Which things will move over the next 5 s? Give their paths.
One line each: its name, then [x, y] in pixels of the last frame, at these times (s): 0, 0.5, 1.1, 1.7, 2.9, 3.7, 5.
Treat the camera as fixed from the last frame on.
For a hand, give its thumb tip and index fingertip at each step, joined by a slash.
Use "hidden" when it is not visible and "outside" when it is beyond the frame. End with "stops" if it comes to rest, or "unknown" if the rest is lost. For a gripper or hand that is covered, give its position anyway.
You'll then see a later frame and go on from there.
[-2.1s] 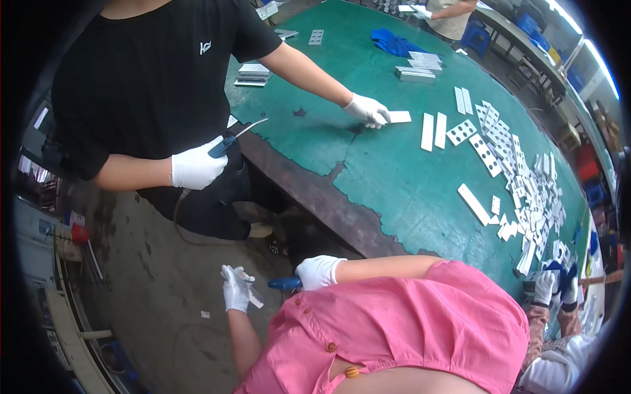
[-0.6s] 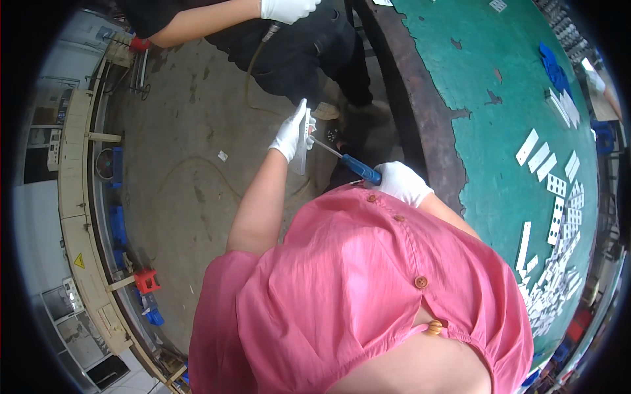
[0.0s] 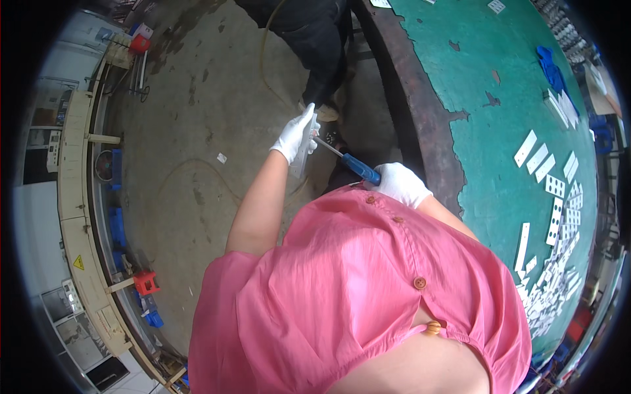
blue air blow gun: [361, 168] [358, 171] [357, 173] [346, 171] [367, 177] [443, 148] [447, 173]
drilled aluminum plate: [304, 146] [300, 149] [305, 152] [293, 153] [306, 115] [430, 63] [556, 175]
left hand: [312, 105]/[316, 127] [309, 107]/[313, 128] [317, 118]/[315, 132] [306, 120]/[305, 131] [301, 90]/[318, 90] [430, 62]/[438, 75] [548, 112]/[553, 107]
right hand: [368, 185]/[376, 186] [366, 188]/[376, 189] [363, 190]/[374, 190] [361, 193]/[364, 189] [376, 194]/[380, 193] [440, 164]/[435, 173] [445, 184]/[436, 177]

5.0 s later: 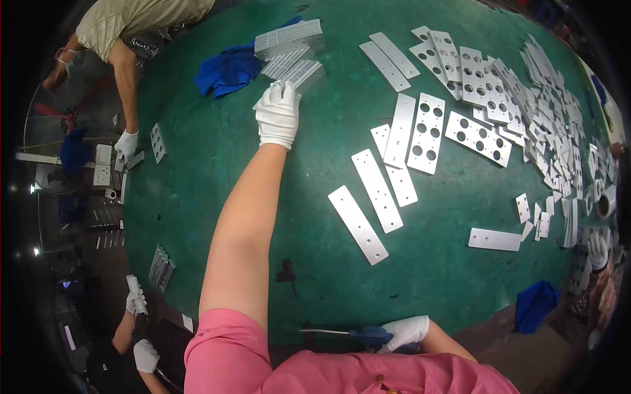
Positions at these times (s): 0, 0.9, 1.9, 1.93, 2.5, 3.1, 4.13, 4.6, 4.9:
blue air blow gun: [370, 336] [375, 328] [366, 331] [369, 330] [365, 332] [368, 330] [371, 365] [376, 365] [361, 361]
drilled aluminum plate: [399, 130] [399, 130] [399, 130] [399, 130] [399, 88] [393, 99] stops
drilled aluminum plate: [296, 75] [260, 284] [274, 285] [274, 285] [274, 285] [274, 285] [262, 320] [248, 347] outside
drilled aluminum plate: [300, 79] [272, 266] hidden hidden hidden [279, 288] stops
drilled aluminum plate: [358, 225] [358, 225] [372, 116] [377, 116] [366, 94] [376, 113] stops
drilled aluminum plate: [377, 190] [377, 190] [407, 153] [411, 152] [387, 96] [397, 112] stops
drilled aluminum plate: [394, 167] [394, 167] [430, 165] [435, 166] [418, 128] [416, 138] [416, 138] hidden hidden
aluminum plate with six large holes: [427, 133] [427, 133] [427, 133] [427, 133] [440, 124] stops
left hand: [298, 95]/[289, 85] [283, 274]/[262, 265] [403, 160]/[373, 124] [414, 167]/[388, 127] [432, 143]/[420, 109] [311, 169]/[277, 141] [287, 294]/[273, 294] [254, 298]/[258, 292] outside/[271, 392]
right hand: [378, 357]/[370, 355] [386, 350]/[379, 348] [377, 353]/[371, 350] [377, 353]/[371, 350] [376, 355]/[371, 352] [379, 351]/[371, 349] [385, 373]/[379, 363] [388, 373]/[384, 360] [370, 363]/[375, 345]

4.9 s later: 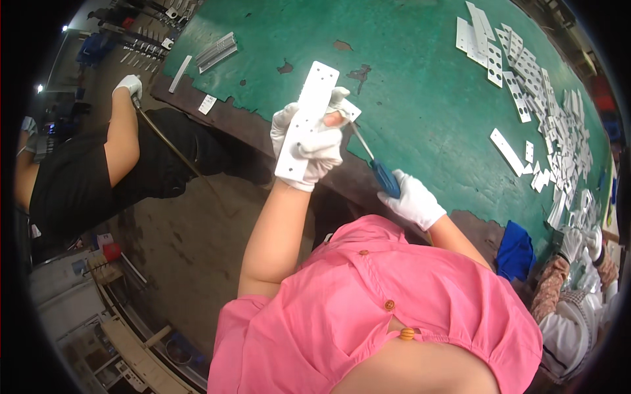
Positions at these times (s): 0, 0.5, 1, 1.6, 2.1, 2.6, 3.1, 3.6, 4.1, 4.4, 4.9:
blue air blow gun: [385, 178] [377, 179] [377, 179] [377, 179] [377, 179] [377, 179] [377, 179] [377, 179] [391, 184] [379, 241] [330, 255]
drilled aluminum plate: [307, 121] [311, 193] [273, 188] [240, 216] [256, 235] [238, 260] [255, 208] [243, 259] [249, 251] [254, 231] [244, 241]
left hand: [293, 105]/[347, 93] [290, 140]/[330, 123] [256, 172]/[277, 138] [239, 176]/[278, 148] [210, 208]/[227, 164] [221, 199]/[245, 160] [254, 209]/[272, 168] [193, 214]/[218, 179] [204, 212]/[238, 185] [232, 208]/[246, 205] [227, 221]/[239, 208]
right hand: [383, 196]/[392, 183] [377, 190]/[391, 160] [286, 231]/[274, 193] [287, 247]/[265, 213] [321, 217]/[312, 187] [307, 261]/[283, 222] [273, 246]/[261, 204] [385, 200]/[396, 164] [401, 203]/[398, 186] [394, 241]/[375, 217] [347, 258]/[353, 249]

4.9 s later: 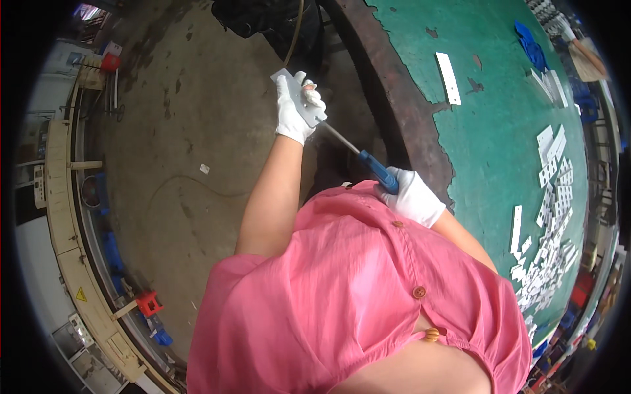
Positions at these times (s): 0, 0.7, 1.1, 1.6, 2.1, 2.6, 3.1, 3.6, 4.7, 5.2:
blue air blow gun: [379, 170] [383, 149] [373, 166] [364, 171] [363, 174] [387, 188] [396, 200] [414, 156] [441, 141] [441, 141]
drilled aluminum plate: [298, 98] [293, 109] [298, 107] [285, 96] [286, 92] [277, 93] [270, 84] [303, 91] [350, 103] [354, 100]
left hand: [281, 78]/[305, 77] [285, 85]/[310, 88] [298, 81]/[318, 92] [282, 69]/[299, 76] [275, 63]/[299, 71] [249, 66]/[294, 64] [228, 61]/[287, 50] [249, 52]/[331, 44] [326, 53]/[385, 87] [296, 39]/[370, 69]
right hand: [376, 191]/[383, 189] [374, 163]/[383, 169] [365, 184]/[376, 189] [361, 185]/[373, 185] [360, 186]/[373, 188] [377, 204]/[388, 200] [385, 214]/[391, 207] [401, 167]/[421, 166] [388, 163]/[366, 173] [422, 144]/[416, 160]

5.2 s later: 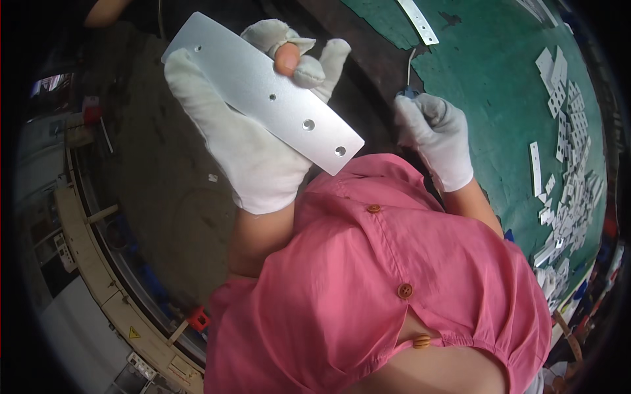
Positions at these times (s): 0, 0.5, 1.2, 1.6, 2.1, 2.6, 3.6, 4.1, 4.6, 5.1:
blue air blow gun: [408, 96] [408, 96] [408, 96] [408, 96] [408, 96] [411, 106] [412, 115] [447, 139] [365, 146] [349, 147]
drilled aluminum plate: [264, 92] [288, 85] [321, 110] [348, 118] [381, 129] [341, 128] [260, 71] [250, 89] [265, 101] [262, 104]
left hand: [171, 66]/[272, 47] [301, 58]/[330, 59] [269, 63]/[358, 68] [363, 102]/[362, 96] [339, 93]/[406, 130] [302, 73]/[366, 76] [207, 61]/[269, 26] [211, 78]/[248, 68] [245, 90]/[262, 84] [240, 97]/[258, 90]
right hand: [395, 101]/[396, 121] [509, 117]/[412, 84] [414, 136]/[403, 119] [353, 79]/[380, 63] [448, 21]/[448, 2] [355, 114]/[358, 65] [415, 155]/[440, 114] [432, 174]/[431, 148] [371, 170]/[373, 160] [356, 167]/[365, 153]

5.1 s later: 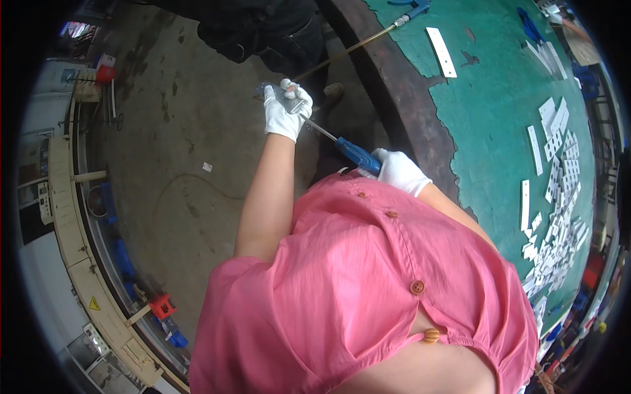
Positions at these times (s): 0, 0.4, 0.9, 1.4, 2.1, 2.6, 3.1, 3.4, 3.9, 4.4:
left hand: [264, 87]/[285, 84] [271, 87]/[290, 85] [277, 84]/[295, 83] [277, 85]/[295, 85] [275, 87]/[293, 85] stops

